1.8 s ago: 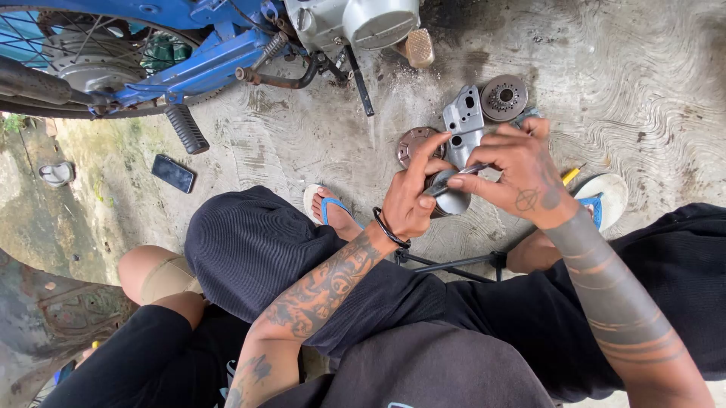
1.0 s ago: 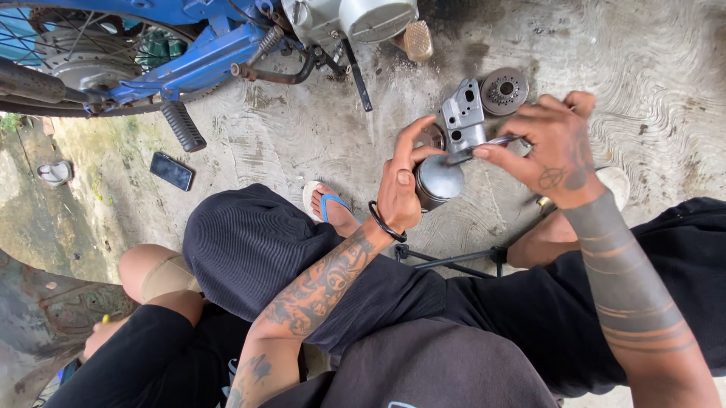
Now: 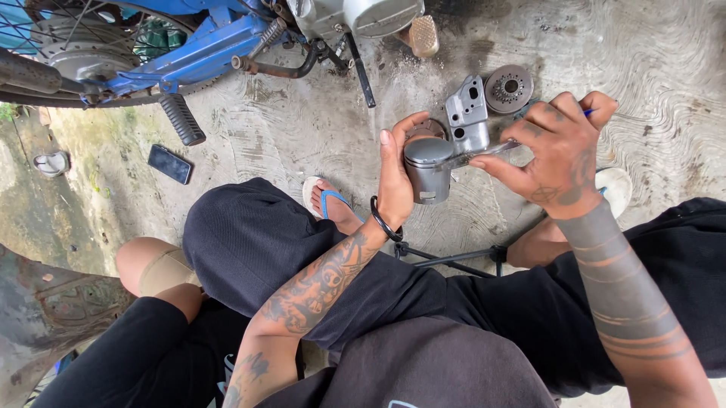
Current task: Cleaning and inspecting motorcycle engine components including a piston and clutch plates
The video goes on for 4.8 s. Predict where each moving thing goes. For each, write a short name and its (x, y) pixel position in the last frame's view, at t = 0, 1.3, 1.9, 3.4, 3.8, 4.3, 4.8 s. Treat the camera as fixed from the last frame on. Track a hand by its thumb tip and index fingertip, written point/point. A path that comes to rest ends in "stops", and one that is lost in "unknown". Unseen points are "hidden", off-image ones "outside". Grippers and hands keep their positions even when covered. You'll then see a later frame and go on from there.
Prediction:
small brush with blue handle end: (499, 147) (484, 148) (484, 147) (475, 151) (476, 152) (470, 150) (491, 139)
left hand: (382, 136)/(427, 117) (415, 142)/(433, 124) (408, 140)/(429, 121) (386, 128)/(428, 142) (385, 127)/(431, 145) (397, 129)/(434, 133) (397, 128)/(443, 136)
right hand: (464, 164)/(506, 142) (463, 157)/(490, 147) (461, 158)/(485, 148) (450, 162)/(475, 155) (453, 164)/(478, 156) (444, 159)/(469, 156) (470, 153)/(490, 139)

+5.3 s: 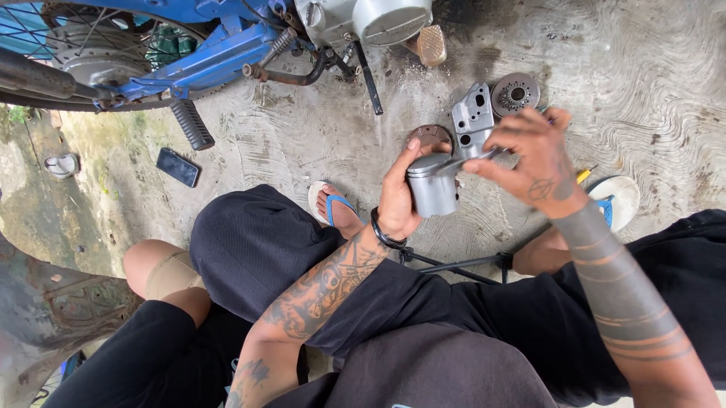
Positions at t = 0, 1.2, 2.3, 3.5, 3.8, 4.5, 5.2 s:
silver metal piston: (432, 186) (430, 175) (415, 153) (431, 109) (438, 108) (442, 124) (456, 116)
small brush with blue handle end: (485, 156) (480, 180) (492, 216) (531, 155) (572, 144) (549, 155) (566, 144)
left hand: (418, 144)/(450, 146) (408, 130)/(441, 143) (430, 152)/(431, 115) (422, 64)/(434, 48) (413, 56)/(434, 38) (426, 72)/(449, 62) (432, 70)/(468, 77)
right hand: (460, 164)/(487, 158) (452, 191)/(485, 182) (485, 215)/(482, 243) (555, 175)/(539, 142) (578, 161)/(582, 124) (559, 163)/(557, 137) (561, 156)/(564, 129)

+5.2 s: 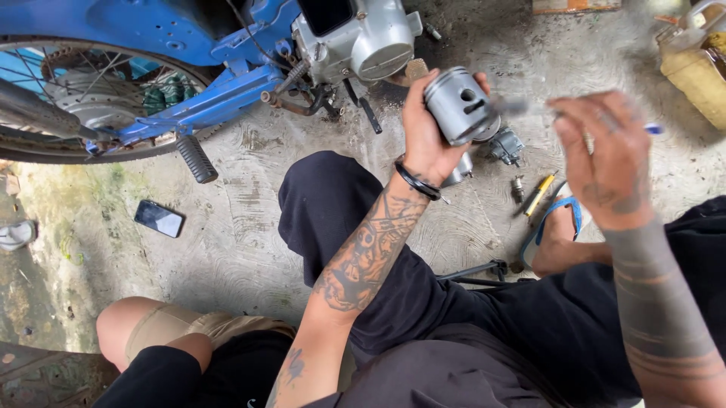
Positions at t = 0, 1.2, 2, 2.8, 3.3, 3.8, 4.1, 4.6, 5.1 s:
silver metal piston: (461, 107) (436, 104) (417, 132) (409, 131) (436, 146) (424, 138) (413, 129) (422, 129) (416, 127)
small brush with blue handle end: (556, 111) (511, 123) (487, 169) (471, 160) (471, 163) (461, 152) (465, 148) stops
left hand: (437, 72)/(468, 73) (419, 76)/(435, 79) (396, 108)/(415, 103) (390, 109)/(410, 104) (419, 121)/(436, 121) (408, 113)/(425, 112) (395, 105)/(412, 102) (405, 106)/(425, 100) (397, 107)/(419, 99)
right hand: (556, 118)/(550, 102) (506, 128)/(493, 118) (480, 166)/(469, 159) (476, 152)/(464, 163) (473, 169)/(469, 158) (466, 169)/(459, 158) (471, 152)/(464, 144) (468, 155)/(461, 145) (475, 150)/(463, 153)

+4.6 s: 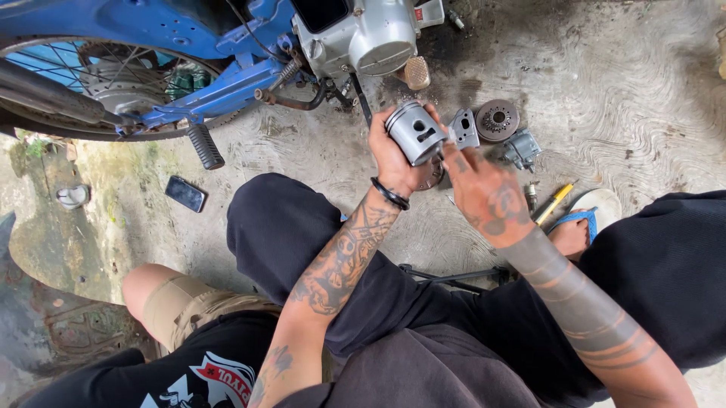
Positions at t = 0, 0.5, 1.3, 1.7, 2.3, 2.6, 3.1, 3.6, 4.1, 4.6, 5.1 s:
silver metal piston: (415, 133) (408, 131) (412, 130) (411, 128) (412, 129) (414, 129) (413, 129) (413, 129) (416, 130) (405, 122) (404, 125)
left hand: (397, 108)/(420, 103) (390, 109)/(414, 101) (394, 108)/(418, 101) (394, 106)/(417, 98) (394, 107)/(418, 99) (395, 106)/(420, 99) (395, 107)/(419, 100) (395, 106)/(419, 99) (399, 107)/(423, 101) (384, 100)/(410, 91) (384, 102)/(409, 93)

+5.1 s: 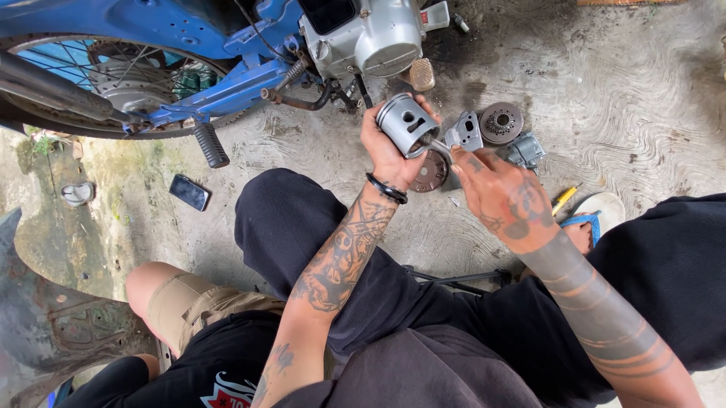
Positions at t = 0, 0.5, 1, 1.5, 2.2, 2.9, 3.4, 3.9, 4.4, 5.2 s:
silver metal piston: (407, 126) (416, 131) (424, 132) (418, 155) (403, 180) (404, 159) (437, 160) (420, 151) (424, 156) (436, 163)
small brush with blue handle end: (446, 151) (443, 159) (452, 167) (460, 195) (440, 204) (441, 211) (467, 206) (459, 200) (445, 180) (453, 173)
left hand: (387, 103)/(413, 94) (398, 109)/(423, 103) (403, 109)/(427, 103) (398, 134)/(415, 130) (390, 159)/(404, 154) (385, 138)/(405, 129) (421, 136)/(444, 129) (401, 126)/(422, 118) (409, 126)/(425, 132) (421, 127)/(426, 145)
right hand: (460, 170)/(454, 161) (452, 168)/(442, 165) (457, 169)/(446, 165) (463, 194)/(456, 192) (443, 210)/(437, 202) (446, 209)/(433, 207) (461, 195)/(447, 188) (461, 199)/(448, 193) (450, 187)/(442, 177) (456, 193)/(452, 177)

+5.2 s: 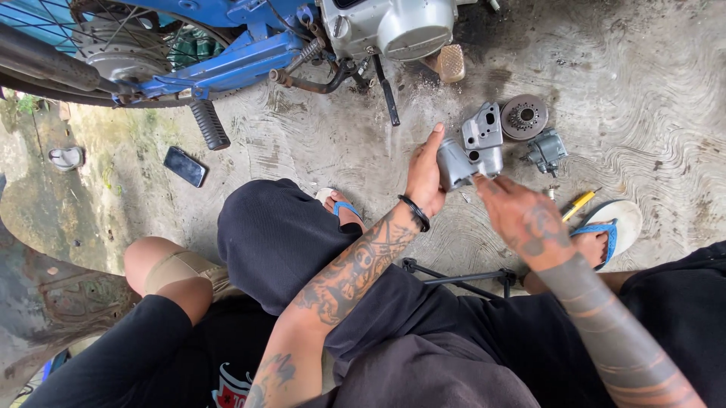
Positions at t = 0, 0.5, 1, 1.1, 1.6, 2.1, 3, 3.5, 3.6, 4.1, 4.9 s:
silver metal piston: (455, 164) (446, 151) (461, 165) (456, 164) (443, 153) (456, 160) (448, 156) (442, 156) (453, 166) (442, 158) (444, 152)
left hand: (443, 125)/(445, 143) (439, 112)/(431, 130) (463, 138)/(449, 142) (457, 135)/(447, 142) (439, 123)/(430, 134) (464, 132)/(454, 141) (449, 126)/(445, 135) (440, 127)/(431, 136) (455, 138)/(448, 146) (437, 126)/(432, 135) (453, 127)/(434, 133)
right hand: (479, 206)/(473, 184) (496, 194)/(493, 190) (486, 191)/(480, 186) (478, 191)/(475, 186) (486, 194)/(483, 190) (483, 192)/(481, 187) (491, 189)/(481, 191) (475, 202)/(473, 195) (474, 195)/(474, 192) (477, 192)/(474, 196) (486, 183)/(491, 181)

